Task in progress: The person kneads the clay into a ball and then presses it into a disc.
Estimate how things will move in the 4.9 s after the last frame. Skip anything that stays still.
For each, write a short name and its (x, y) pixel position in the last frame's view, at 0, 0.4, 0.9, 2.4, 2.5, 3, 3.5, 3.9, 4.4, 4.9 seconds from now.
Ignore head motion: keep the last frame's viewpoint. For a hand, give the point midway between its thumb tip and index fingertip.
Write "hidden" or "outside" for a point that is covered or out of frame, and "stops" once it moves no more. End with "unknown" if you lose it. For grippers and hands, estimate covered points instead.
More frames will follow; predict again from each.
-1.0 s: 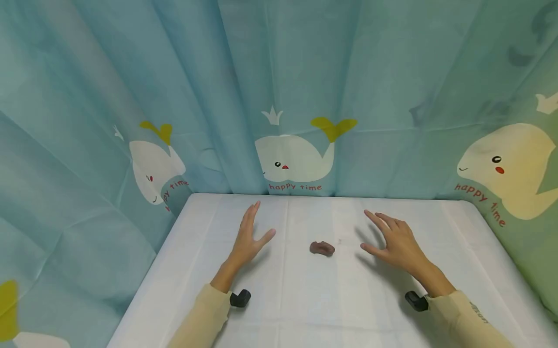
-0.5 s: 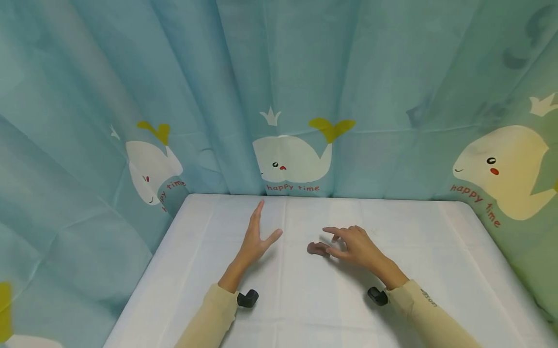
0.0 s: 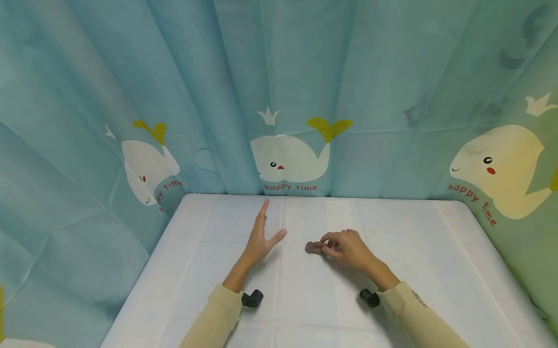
brown lump of clay: (316, 247) (316, 248) (326, 236) (329, 242) (329, 243) (332, 247) (327, 247) (330, 247) (327, 244) (323, 244)
left hand: (276, 215) (277, 216) (287, 208) (326, 205) (326, 206) (324, 207) (323, 207) (326, 210) (319, 205) (316, 200)
right hand: (323, 246) (323, 247) (333, 238) (330, 226) (331, 227) (339, 215) (336, 218) (342, 213) (342, 208) (340, 214)

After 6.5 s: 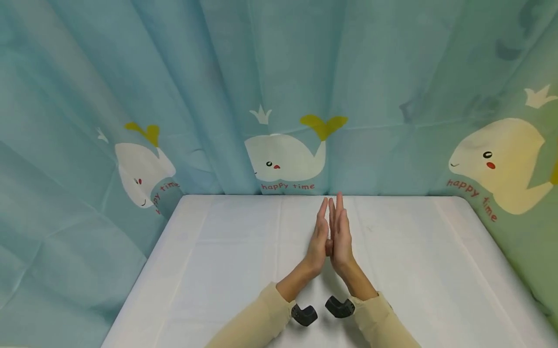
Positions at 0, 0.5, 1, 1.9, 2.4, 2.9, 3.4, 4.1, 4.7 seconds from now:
right hand: (340, 203) (337, 219) (346, 212) (342, 211) (339, 216) (347, 210) (343, 208) (345, 202) (340, 207)

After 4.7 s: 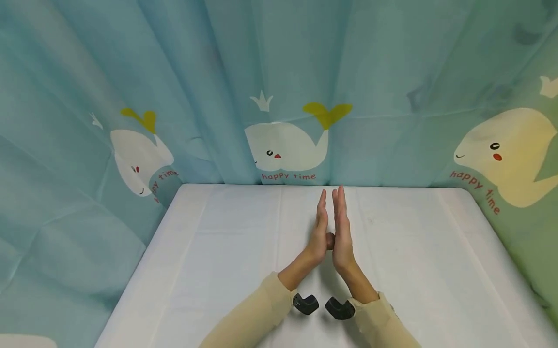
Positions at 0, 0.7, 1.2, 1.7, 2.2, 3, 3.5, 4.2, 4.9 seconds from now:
left hand: (323, 200) (319, 200) (320, 193) (320, 191) (317, 192) (317, 193) (312, 187) (319, 197) (317, 198)

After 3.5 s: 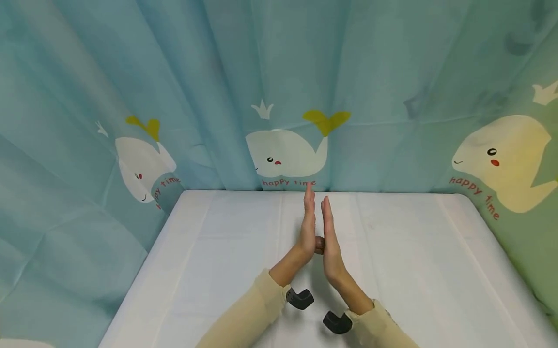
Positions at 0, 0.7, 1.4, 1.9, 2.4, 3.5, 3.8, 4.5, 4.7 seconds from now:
left hand: (312, 192) (318, 202) (316, 202) (316, 201) (308, 198) (311, 193) (318, 198) (318, 199) (308, 193)
right hand: (332, 207) (339, 201) (335, 198) (338, 200) (325, 208) (335, 208) (345, 193) (343, 193) (332, 202)

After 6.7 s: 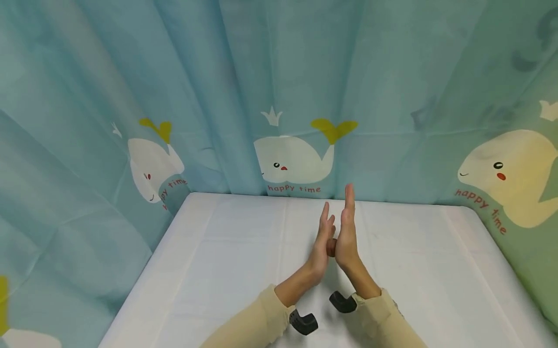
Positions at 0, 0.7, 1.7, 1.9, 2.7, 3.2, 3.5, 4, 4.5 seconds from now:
right hand: (348, 199) (348, 200) (339, 204) (342, 201) (345, 207) (342, 205) (340, 211) (342, 209) (336, 216)

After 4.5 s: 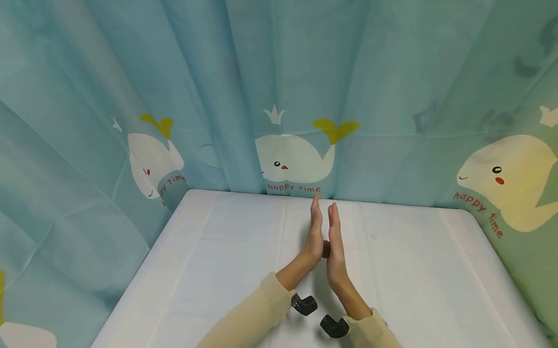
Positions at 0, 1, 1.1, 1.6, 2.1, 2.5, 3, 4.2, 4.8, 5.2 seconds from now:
left hand: (318, 201) (322, 202) (321, 197) (328, 208) (324, 210) (316, 199) (321, 201) (328, 207) (328, 208) (321, 198)
right hand: (336, 215) (340, 211) (336, 217) (348, 207) (347, 204) (335, 218) (342, 214) (352, 206) (352, 200) (338, 213)

